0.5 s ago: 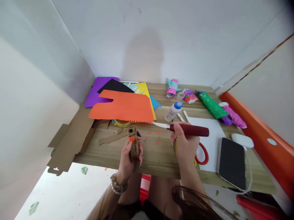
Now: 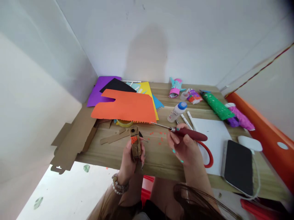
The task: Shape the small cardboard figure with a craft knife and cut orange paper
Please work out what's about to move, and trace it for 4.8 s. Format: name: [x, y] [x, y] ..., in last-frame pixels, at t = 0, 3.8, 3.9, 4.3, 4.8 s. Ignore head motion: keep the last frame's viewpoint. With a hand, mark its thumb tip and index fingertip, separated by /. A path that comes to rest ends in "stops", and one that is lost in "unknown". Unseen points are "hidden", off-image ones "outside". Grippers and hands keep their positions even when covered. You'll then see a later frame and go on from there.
red-handled craft knife: [181, 131] [176, 158] [179, 157] [194, 151] [194, 150]
left hand: [132, 140]/[142, 141] [139, 142]/[143, 144] stops
right hand: [187, 135]/[178, 130] [159, 155]/[163, 155] unknown

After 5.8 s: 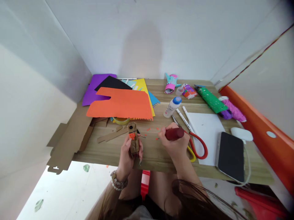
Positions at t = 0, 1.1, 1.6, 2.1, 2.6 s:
red-handled craft knife: [172, 134] [174, 153] [172, 151] [169, 150] [169, 150]
right hand: [160, 128]/[166, 136] [158, 147]/[160, 147] unknown

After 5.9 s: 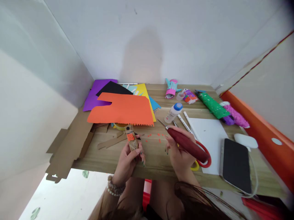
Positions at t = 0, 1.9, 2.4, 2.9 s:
red-handled craft knife: [182, 140] [167, 159] [166, 160] [167, 162]
left hand: [142, 148]/[139, 138] [135, 144]/[137, 136] [133, 143]/[139, 137] [118, 144]/[138, 138]
right hand: [168, 136]/[172, 129] [156, 157]/[154, 153] [152, 158]/[152, 152] [156, 152]/[153, 156]

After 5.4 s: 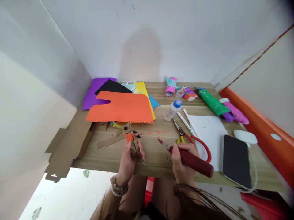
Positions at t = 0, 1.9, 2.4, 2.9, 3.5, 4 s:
small cardboard figure: [131, 140] hidden [136, 143] stops
red-handled craft knife: [185, 156] [170, 160] [169, 160] [170, 153] [172, 146] [170, 147]
right hand: [172, 145]/[176, 149] [157, 156]/[159, 157] [157, 157]/[157, 156] unknown

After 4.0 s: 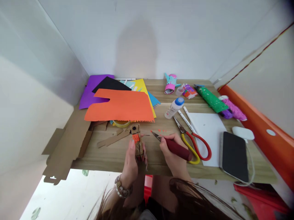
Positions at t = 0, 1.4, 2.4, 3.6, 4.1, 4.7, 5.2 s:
red-handled craft knife: [172, 145] [171, 168] stops
right hand: [160, 138]/[164, 142] [159, 159]/[160, 159] [157, 157]/[157, 158] stops

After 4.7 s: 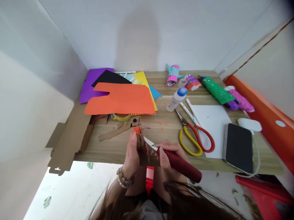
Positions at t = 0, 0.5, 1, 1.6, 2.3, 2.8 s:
red-handled craft knife: [171, 158] [171, 157] [189, 152] [187, 145] [178, 161] [172, 163]
right hand: [158, 150]/[160, 149] [157, 149]/[159, 149] [177, 139]/[178, 142] [175, 134]/[177, 135] [166, 155]/[171, 154] [159, 156]/[160, 153]

